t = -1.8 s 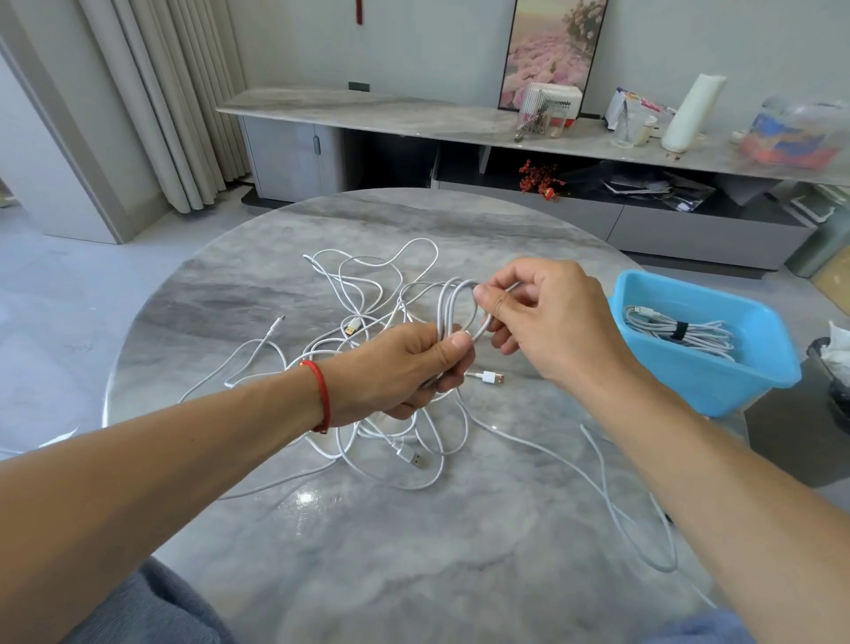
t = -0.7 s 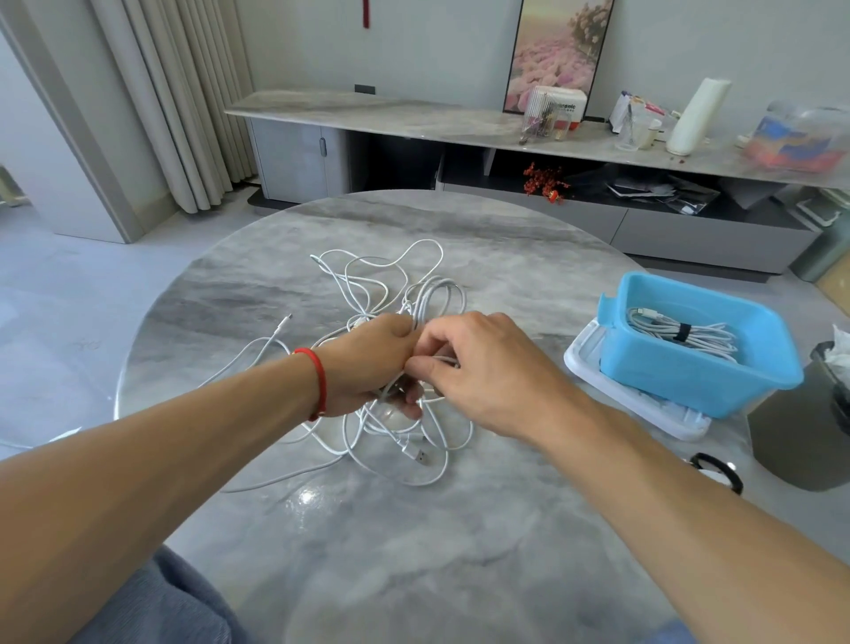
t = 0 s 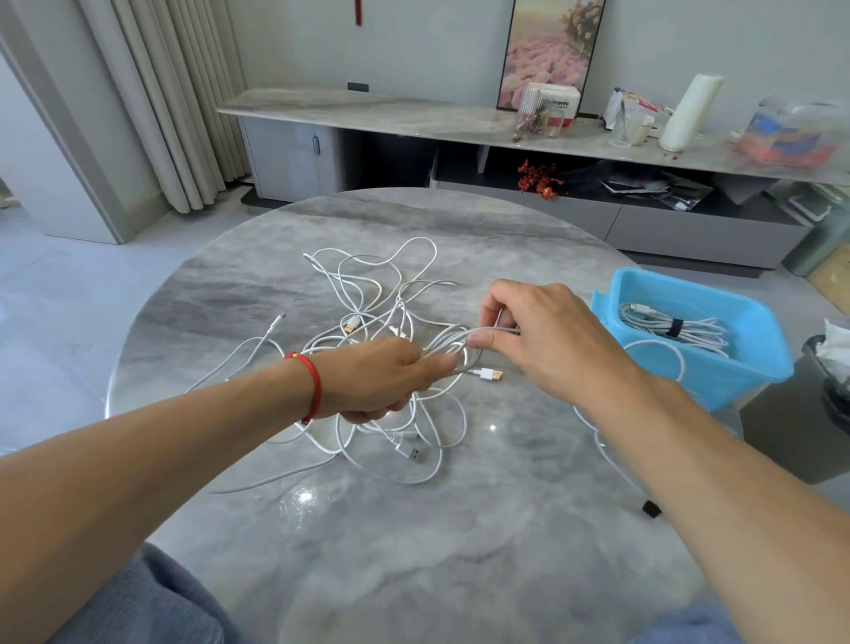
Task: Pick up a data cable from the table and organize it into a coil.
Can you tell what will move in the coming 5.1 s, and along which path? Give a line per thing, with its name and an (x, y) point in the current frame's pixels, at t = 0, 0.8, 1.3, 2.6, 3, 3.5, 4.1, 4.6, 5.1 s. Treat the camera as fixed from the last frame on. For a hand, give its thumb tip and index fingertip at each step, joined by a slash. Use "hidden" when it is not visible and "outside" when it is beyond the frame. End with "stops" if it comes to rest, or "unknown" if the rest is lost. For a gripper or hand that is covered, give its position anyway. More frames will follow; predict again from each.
white data cable: (449, 351) (448, 308) (455, 311) (422, 299) (428, 308) (433, 311) (436, 311) (441, 307) (396, 277)
black velcro cable tie: (651, 509) (651, 509) (651, 509) (484, 547) (558, 443) (643, 453) stops
left hand: (460, 349)/(415, 388) (459, 305)/(462, 350) (470, 301)/(469, 347) (428, 306)/(403, 327) (429, 316)/(407, 330) (431, 321)/(407, 337) (435, 321)/(408, 337) (453, 315)/(427, 341) (423, 269)/(406, 304)
right hand: (462, 336)/(487, 326) (481, 295)/(482, 303) (481, 285)/(488, 284) (493, 520)/(505, 497) (565, 418)/(542, 420) (650, 433)/(648, 450) (557, 417)/(550, 398) (605, 436)/(598, 429) (433, 420)/(429, 403)

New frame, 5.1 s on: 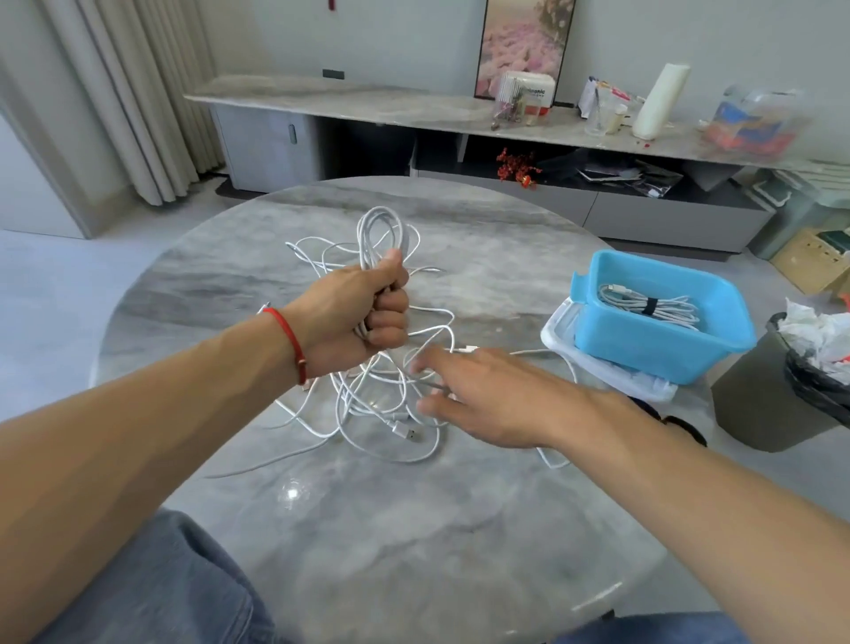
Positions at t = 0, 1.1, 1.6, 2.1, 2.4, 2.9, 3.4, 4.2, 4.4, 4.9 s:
white data cable: (379, 259) (384, 289) (413, 297) (417, 299) (410, 294) (341, 249) (398, 325) (422, 306) (424, 306) (430, 320)
left hand: (405, 251)/(389, 285) (398, 294)/(366, 323) (428, 303)/(393, 330) (438, 307)/(433, 339) (434, 294)/(416, 343) (373, 236)/(358, 270) (419, 258)/(429, 323) (440, 310)/(400, 350) (443, 297)/(431, 369) (462, 349)/(456, 363)
right hand: (420, 398)/(415, 382) (438, 298)/(455, 300) (457, 276)/(461, 287) (451, 264)/(461, 273) (446, 261)/(457, 273) (415, 360)/(432, 380) (397, 311)/(425, 309) (462, 295)/(463, 292) (458, 284)/(464, 288) (455, 273)/(465, 278)

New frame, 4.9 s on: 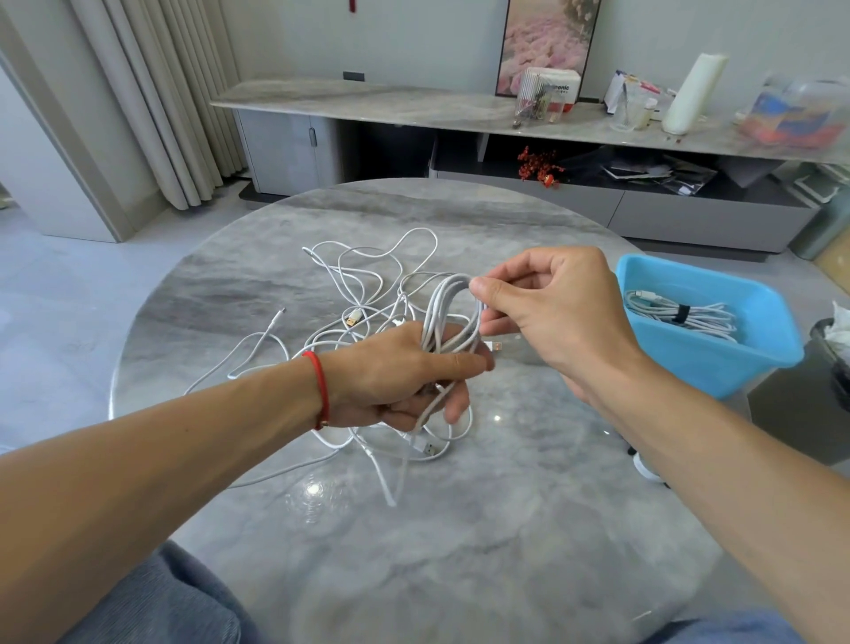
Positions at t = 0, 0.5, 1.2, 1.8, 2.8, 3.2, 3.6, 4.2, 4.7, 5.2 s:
white data cable: (448, 332) (371, 288) (436, 344) (440, 346) (465, 359) (474, 333) (506, 320) (612, 351) (673, 389) (568, 368)
left hand: (481, 364)/(475, 377) (410, 279)/(417, 286) (472, 346)/(445, 394) (471, 350)/(451, 379) (522, 372)/(466, 391) (509, 357)/(478, 361) (520, 328)/(499, 355) (637, 366)/(634, 385) (687, 398)/(657, 414) (559, 358)/(531, 393)
right hand: (475, 283)/(486, 289) (422, 354)/(404, 395) (448, 357)/(479, 358) (479, 314)/(498, 322) (469, 285)/(415, 293) (464, 234)/(459, 289) (515, 260)/(516, 290) (615, 301)/(620, 322) (652, 343)/(664, 365) (636, 422)/(647, 428)

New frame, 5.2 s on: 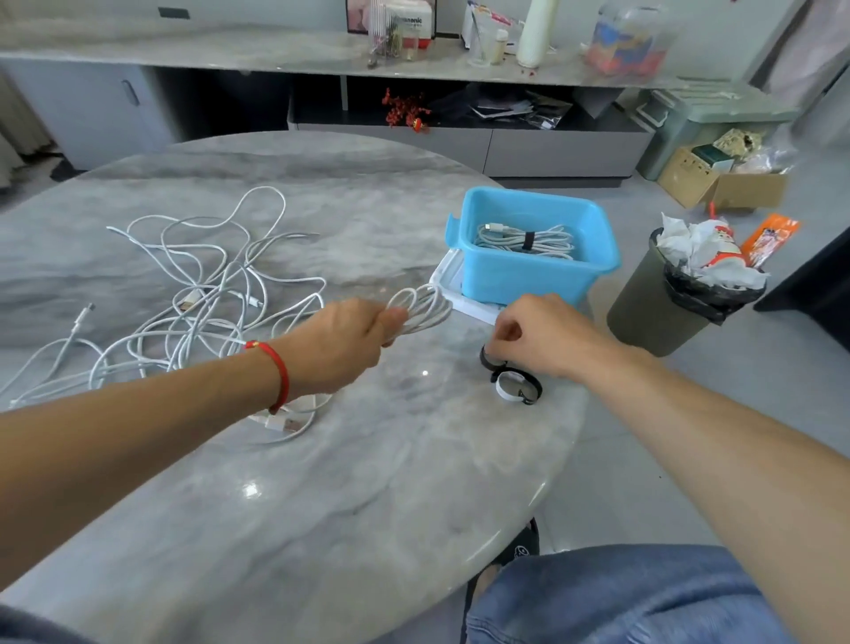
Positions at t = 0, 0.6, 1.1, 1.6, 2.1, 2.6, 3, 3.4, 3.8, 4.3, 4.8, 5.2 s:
white data cable: (412, 312) (327, 304) (279, 321) (233, 305) (249, 283) (225, 280) hidden (394, 439) (400, 417) (377, 389) (312, 368) (378, 280)
black velcro cable tie: (493, 359) (418, 273) (390, 321) (377, 309) (372, 295) (368, 293) (384, 303) (425, 405) (423, 391) (421, 373) (399, 350) (489, 272)
left hand: (402, 304)/(379, 345) (397, 323)/(366, 340) (404, 332)/(388, 365) (388, 325)/(383, 346) (392, 306)/(406, 334) (386, 280)/(404, 319) (395, 275)/(381, 326) (436, 386)/(411, 423) (435, 369)/(397, 405) (427, 359)/(422, 385) (412, 340)/(422, 366) (452, 282)/(441, 319)
right hand: (492, 351)/(502, 355) (422, 265)/(432, 280) (386, 297)/(396, 312) (403, 315)/(396, 328) (401, 295)/(408, 329) (384, 295)/(410, 325) (428, 327)/(406, 344) (447, 378)/(412, 370) (447, 353)/(431, 355) (434, 340)/(426, 337) (431, 349)/(421, 343) (493, 333)/(462, 292)

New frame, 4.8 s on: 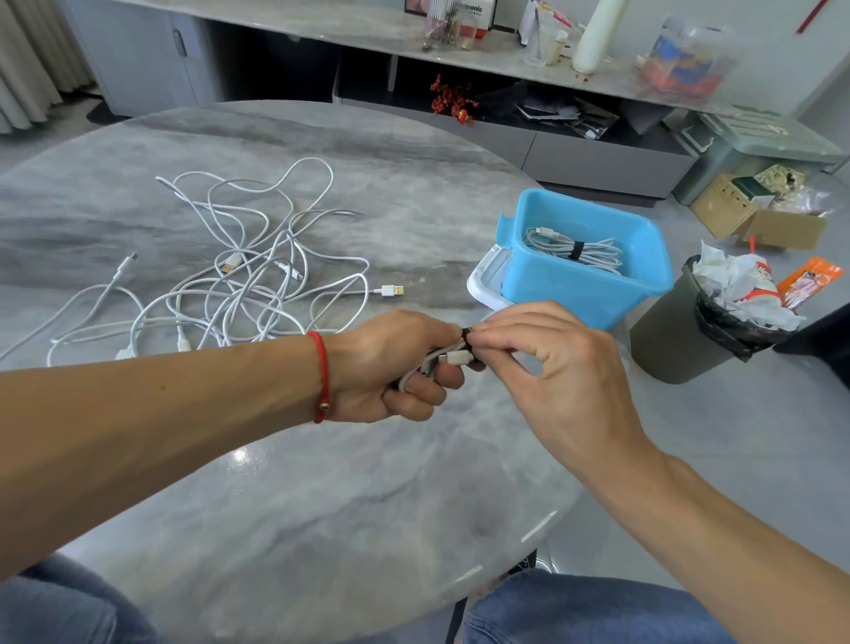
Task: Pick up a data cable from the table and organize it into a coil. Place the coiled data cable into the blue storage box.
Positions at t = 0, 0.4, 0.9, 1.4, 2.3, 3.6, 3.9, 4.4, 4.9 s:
white data cable: (449, 357) (518, 297) (659, 220) (638, 231) (554, 230) stops
white data cable: (252, 305) (252, 305) hidden hidden (316, 250) (340, 167) (404, 216) (352, 293) (330, 251)
black velcro cable tie: (469, 345) (551, 283) (627, 224) (602, 239) (569, 244) stops
left hand: (462, 335)/(471, 362) (521, 282)/(510, 319) (613, 232)/(604, 225) (589, 230)/(576, 245) (352, 318)/(353, 285) (331, 310)/(313, 287) (332, 331)/(312, 341) (340, 303)/(333, 296) (324, 261)/(330, 259)
right hand: (484, 346)/(476, 339) (548, 339)/(527, 293) (695, 289)/(677, 252) (598, 277)/(601, 277) (354, 237)/(367, 263) (430, 129)/(457, 225) (455, 181)/(492, 246) (379, 293)/(412, 339) (339, 267)/(366, 236)

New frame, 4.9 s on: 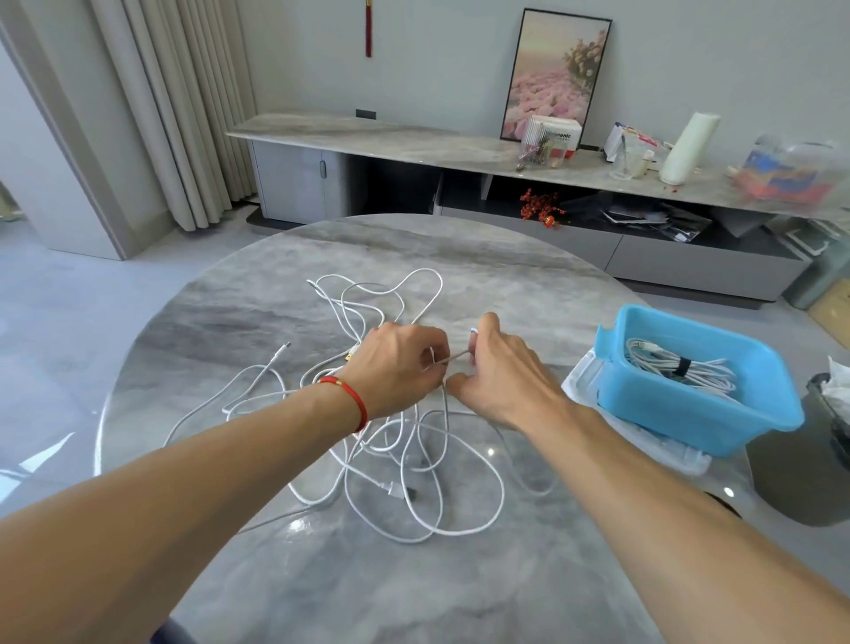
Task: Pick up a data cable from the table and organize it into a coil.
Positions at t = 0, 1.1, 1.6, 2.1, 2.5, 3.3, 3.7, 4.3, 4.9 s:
white data cable: (452, 361) (430, 343) (426, 406) (412, 401) (471, 331) (467, 370) (466, 377) (463, 389) (464, 371)
left hand: (441, 366)/(446, 363) (396, 379)/(403, 378) (403, 393)/(379, 401) (395, 377)/(391, 382) (398, 389)/(410, 377) (429, 366)/(405, 381) (423, 368)/(421, 380) (453, 361)/(441, 369) (420, 318)/(417, 355)
right hand: (452, 371)/(478, 345) (462, 331)/(443, 350) (455, 371)/(468, 374) (385, 380)/(428, 415) (517, 291)/(519, 314) (459, 316)/(475, 351) (514, 357)/(508, 410) (442, 351)/(458, 361) (492, 344)/(489, 353)

